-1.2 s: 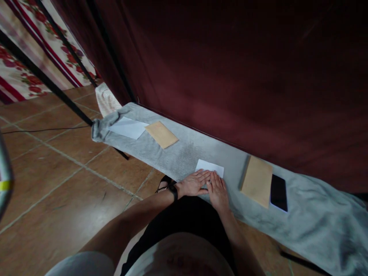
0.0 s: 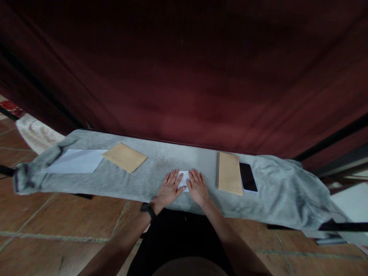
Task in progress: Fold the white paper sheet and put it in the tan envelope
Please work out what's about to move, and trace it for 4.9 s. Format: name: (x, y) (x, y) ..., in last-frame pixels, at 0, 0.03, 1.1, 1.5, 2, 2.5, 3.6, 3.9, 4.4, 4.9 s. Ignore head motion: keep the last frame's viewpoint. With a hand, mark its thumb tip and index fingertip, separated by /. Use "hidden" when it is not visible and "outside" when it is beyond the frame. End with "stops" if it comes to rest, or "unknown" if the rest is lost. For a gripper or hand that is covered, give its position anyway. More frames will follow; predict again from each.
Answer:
folded white paper: (185, 181) (184, 181) (186, 174) (187, 172) stops
left hand: (183, 189)/(182, 176) (183, 190)/(182, 176) (176, 172)/(175, 172) (175, 176)/(172, 166) (175, 174)/(180, 167) (185, 174)/(186, 165) (183, 173)/(179, 163) (188, 179)/(188, 169) (182, 179)/(182, 168) (196, 176)/(196, 168)
right hand: (189, 182)/(190, 173) (189, 182)/(190, 173) (199, 178)/(197, 177) (199, 174)/(197, 176) (199, 175)/(200, 170) (186, 168)/(185, 163) (192, 172)/(196, 164) (193, 172)/(196, 164) (190, 179)/(193, 170) (197, 181)/(196, 172)

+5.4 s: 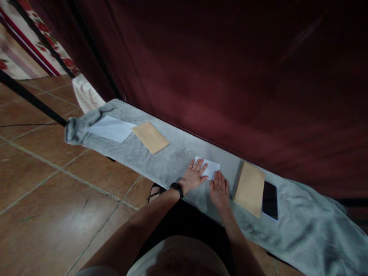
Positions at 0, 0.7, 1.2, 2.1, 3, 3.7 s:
tan envelope: (151, 137) (151, 137) (151, 137) (151, 137) (151, 137) (179, 181)
left hand: (207, 177)/(207, 165) (207, 178)/(207, 166) (195, 170)/(194, 160) (201, 176)/(205, 166) (159, 153)/(162, 151) (182, 201)/(192, 176)
right hand: (213, 183)/(216, 173) (208, 173)/(210, 165) (212, 173)/(216, 165) (204, 170)/(205, 163) (210, 174)/(213, 166) (201, 193)/(196, 188)

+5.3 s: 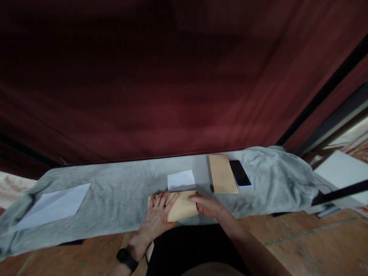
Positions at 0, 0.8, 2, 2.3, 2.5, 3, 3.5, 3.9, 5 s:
folded white paper: (181, 180) (181, 180) (183, 179) (180, 182) (180, 189) (181, 185) (183, 185) (186, 185) hidden
tan envelope: (174, 207) (174, 210) (146, 214) (146, 214) (147, 213) (161, 203) (166, 202) (166, 199) (172, 183)
left hand: (173, 220)/(177, 195) (170, 226)/(176, 199) (145, 229)/(137, 206) (146, 229)/(138, 205) (146, 230)/(140, 205) (159, 219)/(155, 194) (161, 217)/(159, 193) (161, 214)/(161, 190) (177, 198)/(174, 196)

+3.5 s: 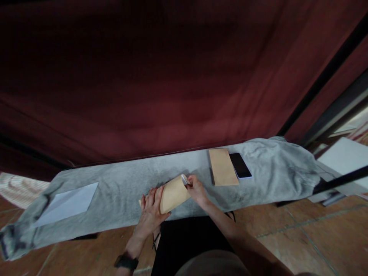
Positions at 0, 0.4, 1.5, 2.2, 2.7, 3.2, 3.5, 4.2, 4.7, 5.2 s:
tan envelope: (168, 196) (168, 193) (173, 178) (173, 181) stops
left hand: (165, 210)/(161, 188) (164, 207)/(163, 185) (179, 192)/(176, 191) (178, 178)/(175, 171) (185, 178)/(186, 169) (186, 189)/(189, 180) (185, 205)/(186, 193) (181, 205)/(184, 198) (179, 204)/(183, 199) (178, 201)/(182, 196)
right hand: (186, 187)/(184, 181) (185, 187)/(184, 186) (188, 187)/(187, 183) (187, 199)/(181, 195) (187, 198)/(181, 194) (189, 198)/(183, 197) (188, 191)/(182, 188) (184, 185)/(182, 176) (192, 201)/(187, 197) (189, 201)/(184, 197)

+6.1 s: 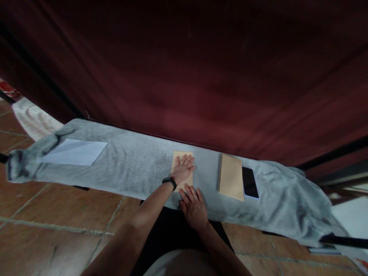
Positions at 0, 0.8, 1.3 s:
left hand: (193, 169)/(194, 160) (173, 199)/(174, 185) (176, 186)/(171, 173)
right hand: (182, 203)/(180, 191) (185, 203)/(188, 189) (184, 197)/(187, 185)

